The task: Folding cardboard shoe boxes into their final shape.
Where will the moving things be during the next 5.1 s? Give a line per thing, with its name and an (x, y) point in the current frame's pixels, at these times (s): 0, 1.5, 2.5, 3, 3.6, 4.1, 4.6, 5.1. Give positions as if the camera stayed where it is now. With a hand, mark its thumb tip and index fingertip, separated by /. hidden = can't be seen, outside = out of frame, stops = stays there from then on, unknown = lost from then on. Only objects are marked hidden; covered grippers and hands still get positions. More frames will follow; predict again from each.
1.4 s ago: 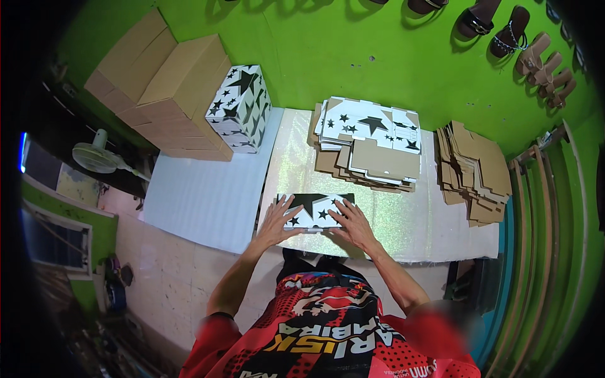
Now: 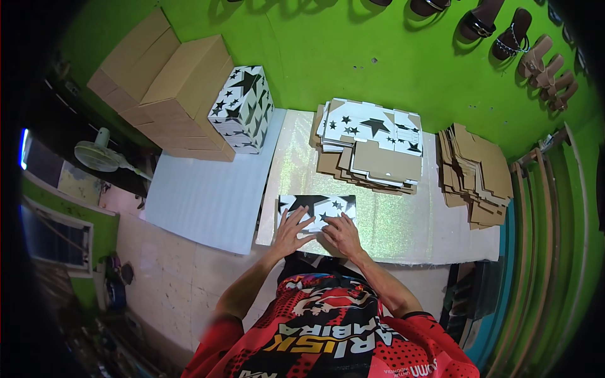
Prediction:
white shoe box with black stars: (317, 214) (266, 117) (228, 81) stops
white shoe box with black stars: (374, 139) (374, 139) (374, 139) (374, 139) (376, 138) (371, 147) (368, 154) (337, 173)
left hand: (315, 235)/(316, 219) (260, 171)/(259, 152) (238, 152)/(227, 118) (243, 154)/(235, 121) (302, 175)/(301, 143) (331, 178)/(325, 153) (317, 193)/(310, 168) (270, 176)/(269, 175)
right hand: (323, 234)/(324, 229) (288, 170)/(280, 149) (233, 114)/(233, 98) (237, 111)/(234, 94) (332, 150)/(346, 134) (361, 181)/(372, 171) (366, 165)/(379, 132) (342, 191)/(354, 154)

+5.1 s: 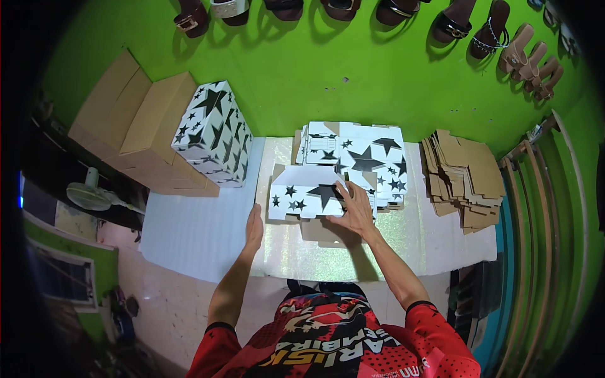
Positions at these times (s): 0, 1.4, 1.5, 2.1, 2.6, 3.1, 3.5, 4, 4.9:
white shoe box with black stars: (323, 201) (301, 249) (300, 251) (293, 249) (302, 239) (311, 253) (307, 259) (305, 253) (309, 253)
left hand: (260, 207)/(260, 205) (263, 233)/(261, 232) (263, 239)/(261, 239) (295, 297)/(291, 295) (277, 239)/(266, 228) (264, 239)/(252, 221) (277, 255)/(273, 233) (275, 236)/(273, 221) (278, 246)/(269, 225)
right hand: (330, 219)/(339, 181) (334, 250)/(345, 234) (327, 249)/(346, 239) (305, 229)/(288, 215) (298, 223)/(289, 199) (357, 243)/(369, 225) (344, 257)/(355, 236) (330, 266)/(334, 245) (323, 283)/(325, 264)

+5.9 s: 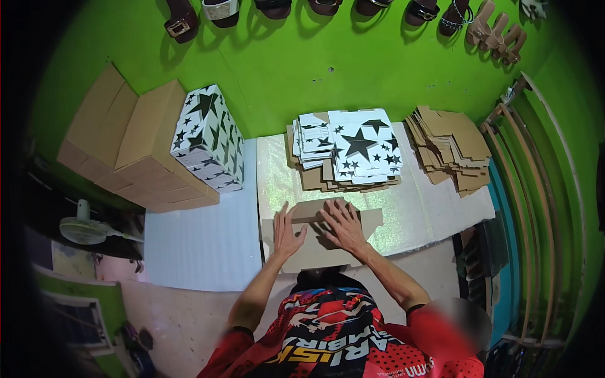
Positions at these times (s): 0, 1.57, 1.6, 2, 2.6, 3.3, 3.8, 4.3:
left hand: (308, 228)/(298, 206) (308, 277)/(311, 248) (308, 279)/(311, 249) (291, 272)/(311, 256) (296, 272)/(287, 249) (303, 259)/(291, 242) (313, 253)/(298, 231) (325, 253)/(320, 233)
right hand: (327, 232)/(323, 211) (362, 270)/(347, 248) (363, 272)/(347, 249) (366, 253)/(346, 248) (361, 261)/(360, 235) (350, 254)/(343, 239) (344, 250)/(340, 233) (364, 243)/(374, 226)

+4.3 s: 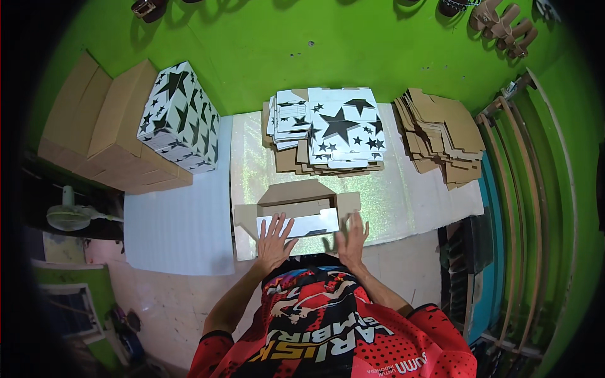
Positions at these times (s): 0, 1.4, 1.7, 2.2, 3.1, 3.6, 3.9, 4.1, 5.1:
left hand: (297, 240)/(292, 218) (296, 239)/(289, 216) (265, 234)/(239, 222) (283, 239)/(273, 215) (277, 236)/(278, 209) (281, 237)/(257, 199) (276, 230)/(255, 184) (276, 226)/(262, 185) (277, 234)/(273, 207)
right hand: (338, 232)/(350, 214) (319, 236)/(321, 215) (307, 237)/(305, 214) (308, 236)/(303, 216) (295, 235)/(295, 209) (302, 234)/(306, 200) (322, 232)/(327, 182) (324, 232)/(324, 185) (299, 208)/(308, 194)

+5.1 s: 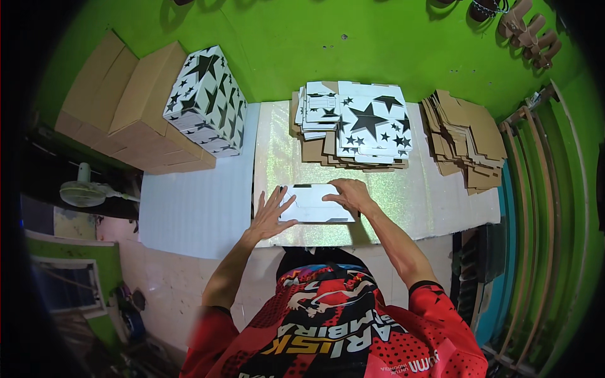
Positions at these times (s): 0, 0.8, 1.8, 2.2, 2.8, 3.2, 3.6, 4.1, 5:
left hand: (297, 224)/(296, 196) (325, 227)/(319, 203) (318, 227)/(316, 207) (308, 226)/(288, 203) (317, 225)/(313, 201) (320, 223)/(302, 184) (309, 217)/(291, 182) (305, 227)/(304, 180) (275, 187)/(274, 198)
right hand: (323, 200)/(332, 186) (322, 200)/(332, 185) (321, 196)/(328, 182) (307, 197)/(319, 176) (308, 201)/(310, 182) (317, 185)/(317, 173) (333, 227)/(331, 192) (335, 227)/(333, 192) (373, 191)/(372, 196)

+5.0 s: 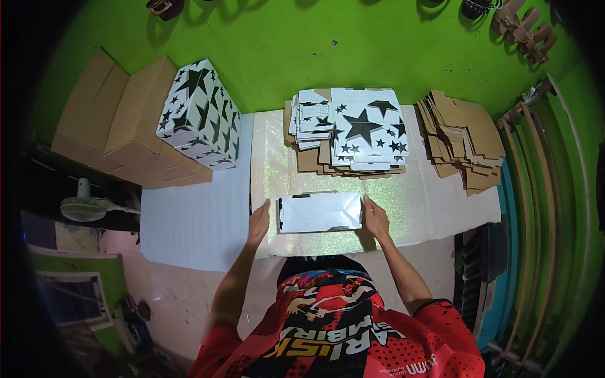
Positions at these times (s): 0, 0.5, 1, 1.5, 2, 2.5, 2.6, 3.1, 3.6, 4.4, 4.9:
white shoe box with black stars: (320, 213) (312, 219) (301, 208) (303, 212) (300, 200) stops
left hand: (268, 200)/(268, 210) (271, 210)/(269, 216) (268, 238)/(257, 221) (262, 231)/(261, 221) (263, 228)/(259, 217) (265, 230)/(263, 218) (265, 230)/(264, 218) (269, 230)/(268, 220) (277, 239)/(274, 220) (275, 242)/(272, 236) (273, 231)/(259, 214)
right hand: (366, 198)/(366, 202) (354, 199)/(352, 206) (344, 223)/(344, 204) (326, 234)/(319, 212) (322, 166)/(315, 147) (355, 204)/(351, 199) (352, 213)/(347, 206) (345, 220)/(343, 213) (341, 229)/(343, 213) (342, 232)/(340, 226) (341, 220)/(346, 202)

